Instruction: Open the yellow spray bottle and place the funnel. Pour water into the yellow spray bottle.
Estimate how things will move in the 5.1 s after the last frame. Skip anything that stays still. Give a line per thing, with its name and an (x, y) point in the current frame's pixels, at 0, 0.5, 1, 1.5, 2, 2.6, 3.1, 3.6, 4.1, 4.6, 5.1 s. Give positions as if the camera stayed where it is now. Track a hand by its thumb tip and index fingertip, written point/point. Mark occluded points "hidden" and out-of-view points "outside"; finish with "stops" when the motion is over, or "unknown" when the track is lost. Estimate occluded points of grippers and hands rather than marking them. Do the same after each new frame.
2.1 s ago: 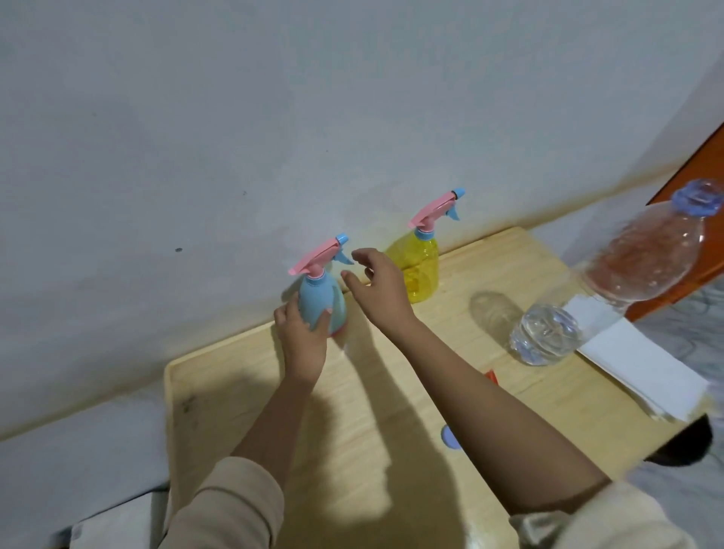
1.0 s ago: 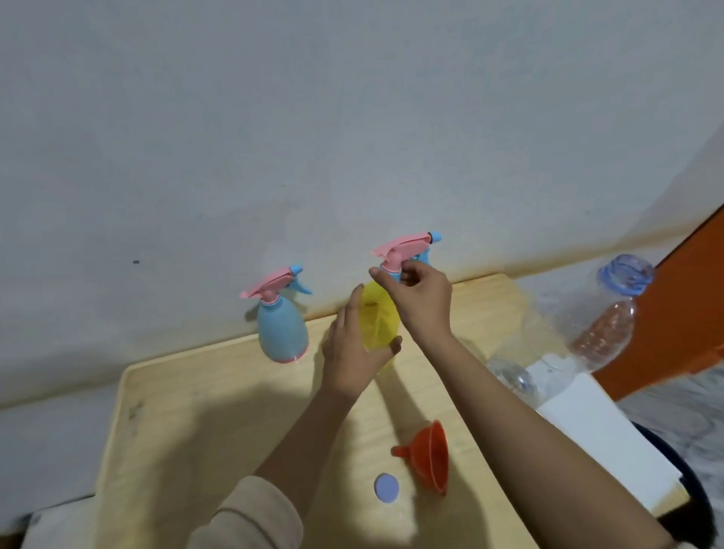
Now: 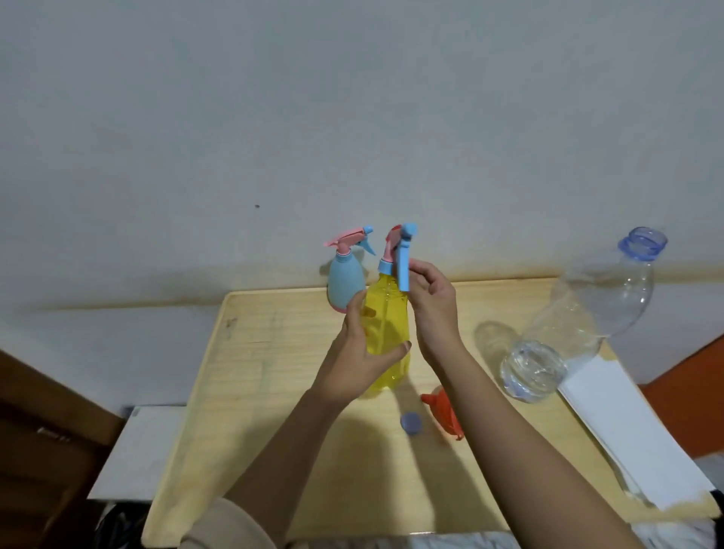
yellow spray bottle body: (385, 331) (348, 322) (326, 336) (332, 351) (335, 354) (342, 366) (341, 371) (343, 381) (342, 375) stops
pink and blue spray head with tube: (397, 247) (435, 219) (408, 297) (387, 340) (385, 348) stops
red funnel: (445, 411) (445, 411) (445, 411) (445, 411) (445, 411) (454, 391) (354, 312) (330, 324) stops
large clear plastic water bottle: (583, 317) (583, 317) (583, 317) (583, 317) (583, 317) (583, 317) (583, 317) (583, 317) (583, 317) (583, 315) (465, 322)
left hand: (411, 343)/(368, 290) (361, 341)/(332, 289) (340, 350)/(315, 314) (346, 365)/(319, 325) (350, 358)/(319, 328) (354, 374)/(321, 335) (352, 379)/(329, 338) (354, 380)/(326, 341) (401, 393)/(388, 373) (662, 306)/(591, 232) (487, 319)/(432, 278)
right hand: (394, 272)/(395, 265) (403, 221)/(394, 224) (391, 310)/(387, 316) (376, 348)/(386, 357) (416, 343)/(437, 323) (435, 414)/(450, 385) (325, 341)/(362, 280) (313, 356)/(341, 293) (458, 383)/(471, 351) (544, 364)/(577, 318) (477, 384)/(494, 314)

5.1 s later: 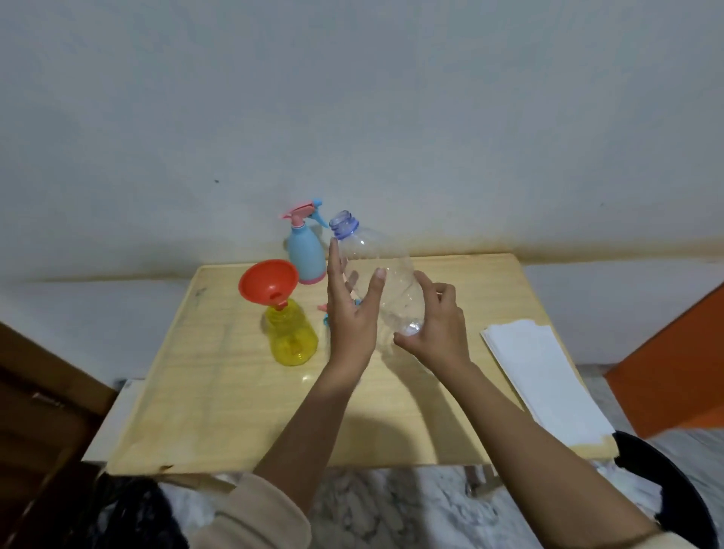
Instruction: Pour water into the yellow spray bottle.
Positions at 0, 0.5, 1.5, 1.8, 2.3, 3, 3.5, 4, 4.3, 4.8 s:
large clear plastic water bottle: (385, 280) (391, 316) (419, 297) (421, 290) (418, 288) (410, 292) (457, 272) (474, 271) stops
left hand: (387, 270)/(339, 234) (348, 289)/(285, 276) (323, 274)/(284, 283) (322, 271)/(287, 281) (318, 269)/(284, 280) (377, 250)/(311, 229) (473, 257)/(430, 204) (496, 267)/(468, 210) (487, 269)/(454, 216) (289, 351)/(273, 338)
right hand: (396, 335)/(414, 274) (405, 348)/(390, 281) (413, 310)/(380, 254) (419, 302)/(380, 249) (412, 298)/(376, 246) (416, 332)/(416, 260) (424, 315)/(469, 258) (441, 309)/(480, 262) (462, 307)/(493, 279) (283, 312)/(312, 266)

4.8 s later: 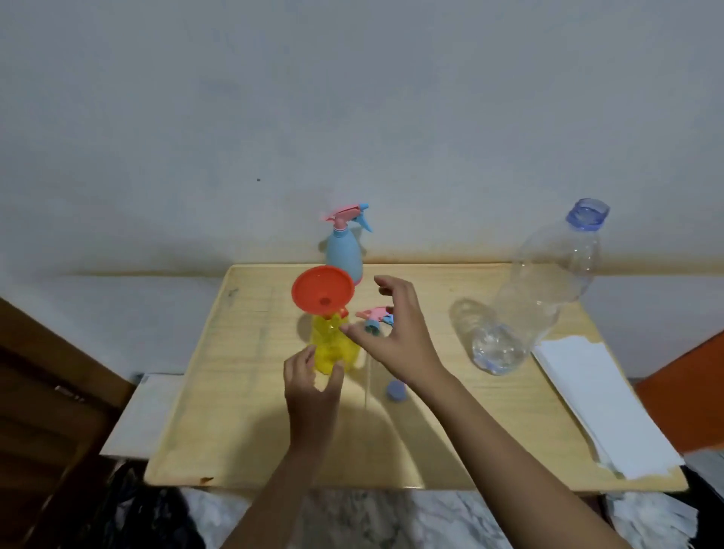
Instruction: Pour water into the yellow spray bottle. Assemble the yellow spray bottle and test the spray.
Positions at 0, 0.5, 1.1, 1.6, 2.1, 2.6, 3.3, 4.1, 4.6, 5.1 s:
pink and blue spray head with tube: (376, 318) (376, 318) (376, 318) (376, 318) (376, 318) (376, 318) (376, 318) (378, 317) (377, 310) (389, 191)
red funnel: (322, 291) (316, 288) (313, 281) (308, 277) (303, 280) (291, 283) (394, 295) (417, 320) stops
left hand: (339, 364)/(321, 348) (340, 337)/(326, 312) (340, 335)/(323, 307) (340, 335)/(322, 304) (340, 335)/(321, 307) (340, 338)/(322, 308) (339, 337)/(323, 307) (343, 339)/(321, 310) (327, 341)/(307, 310) (323, 339)/(309, 308)
right hand: (344, 325)/(372, 277) (295, 312)/(334, 256) (294, 307)/(334, 253) (294, 303)/(332, 248) (293, 307)/(330, 251) (290, 309)/(324, 254) (383, 305)/(418, 286) (378, 315)/(386, 300) (359, 311)/(369, 322) (360, 203)/(369, 208)

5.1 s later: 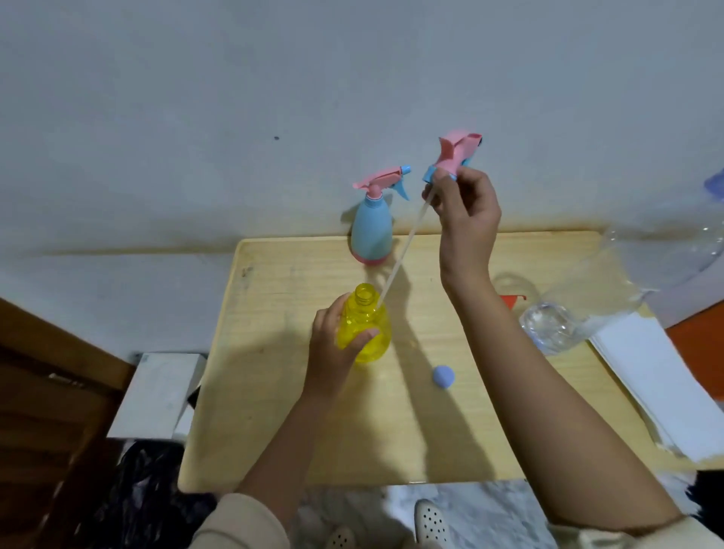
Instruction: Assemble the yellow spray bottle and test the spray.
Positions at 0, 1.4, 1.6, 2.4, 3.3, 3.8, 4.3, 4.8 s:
yellow spray bottle body: (364, 325) (377, 304) (384, 292) (391, 282) (399, 291) (404, 313) (410, 314) (413, 302)
pink and blue spray head with tube: (455, 153) (405, 217) (414, 193) (423, 165) (450, 174) (463, 184) (459, 185) (414, 199)
left hand: (374, 330)/(352, 294) (399, 328)/(356, 259) (406, 313)/(361, 239) (415, 302)/(365, 214) (429, 315)/(382, 219) (433, 340)/(408, 242) (442, 337)/(401, 247) (459, 337)/(388, 258)
right hand: (439, 170)/(441, 176) (382, 254)/(381, 239) (391, 223)/(383, 214) (400, 220)/(421, 192) (420, 217)/(418, 189) (430, 226)/(418, 203) (429, 233)/(424, 209) (391, 248)/(408, 217)

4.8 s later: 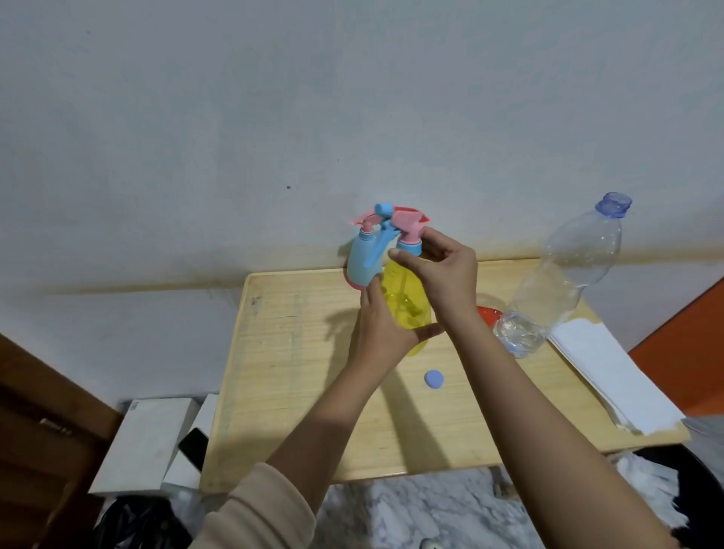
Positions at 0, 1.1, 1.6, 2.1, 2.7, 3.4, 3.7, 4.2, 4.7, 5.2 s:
yellow spray bottle body: (406, 300) (415, 388) (412, 458) (370, 498) (359, 506) (347, 508) (368, 445) (416, 300) (419, 253) (411, 248)
pink and blue spray head with tube: (402, 224) (406, 291) (389, 345) (333, 385) (326, 386) (328, 382) (361, 332) (429, 236) (438, 216) (425, 216)
left hand: (443, 323)/(384, 269) (440, 400)/(415, 349) (355, 451)/(335, 415) (302, 495)/(292, 491) (298, 507)/(287, 500) (300, 501)/(297, 499) (363, 473)/(360, 430) (429, 316)/(420, 281) (431, 266)/(411, 247) (427, 255)/(415, 236)
right hand: (389, 254)/(400, 231) (384, 304)/(376, 295) (383, 365)/(377, 365) (328, 402)/(334, 407) (319, 402)/(310, 399) (317, 404)/(322, 389) (348, 348)/(353, 343) (412, 252)/(436, 232) (420, 219)/(447, 208) (410, 219)/(435, 209)

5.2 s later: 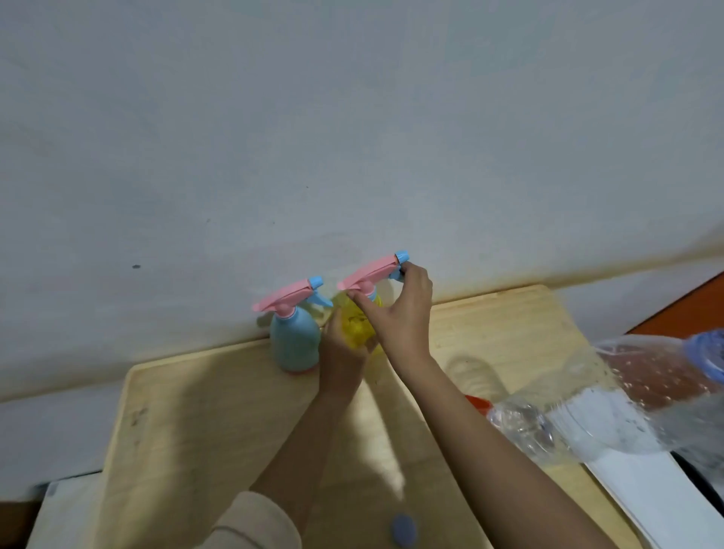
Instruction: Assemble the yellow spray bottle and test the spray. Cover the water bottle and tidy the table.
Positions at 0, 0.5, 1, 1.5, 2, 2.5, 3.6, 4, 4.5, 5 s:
large clear plastic water bottle: (611, 398) (611, 398) (611, 398) (598, 385) (585, 398) (582, 401) (580, 397) (562, 380) (555, 374) (558, 373)
small blue bottle cap: (404, 529) (404, 529) (404, 529) (406, 526) (634, 516) outside outside outside outside outside
left hand: (381, 332)/(363, 301) (380, 346)/(353, 326) (521, 346)/(495, 302) (636, 442)/(580, 335) (668, 443)/(599, 327) (673, 440)/(616, 316) (696, 448)/(603, 328) (649, 449)/(584, 363) (622, 438)/(573, 371) (634, 441)/(576, 369)
right hand: (350, 290)/(387, 265) (378, 292)/(411, 266) (470, 449)/(481, 436) (396, 530)/(405, 505) (618, 517)/(647, 497) outside outside/(709, 309) outside/(710, 322) outside/(716, 314) (698, 336)/outside

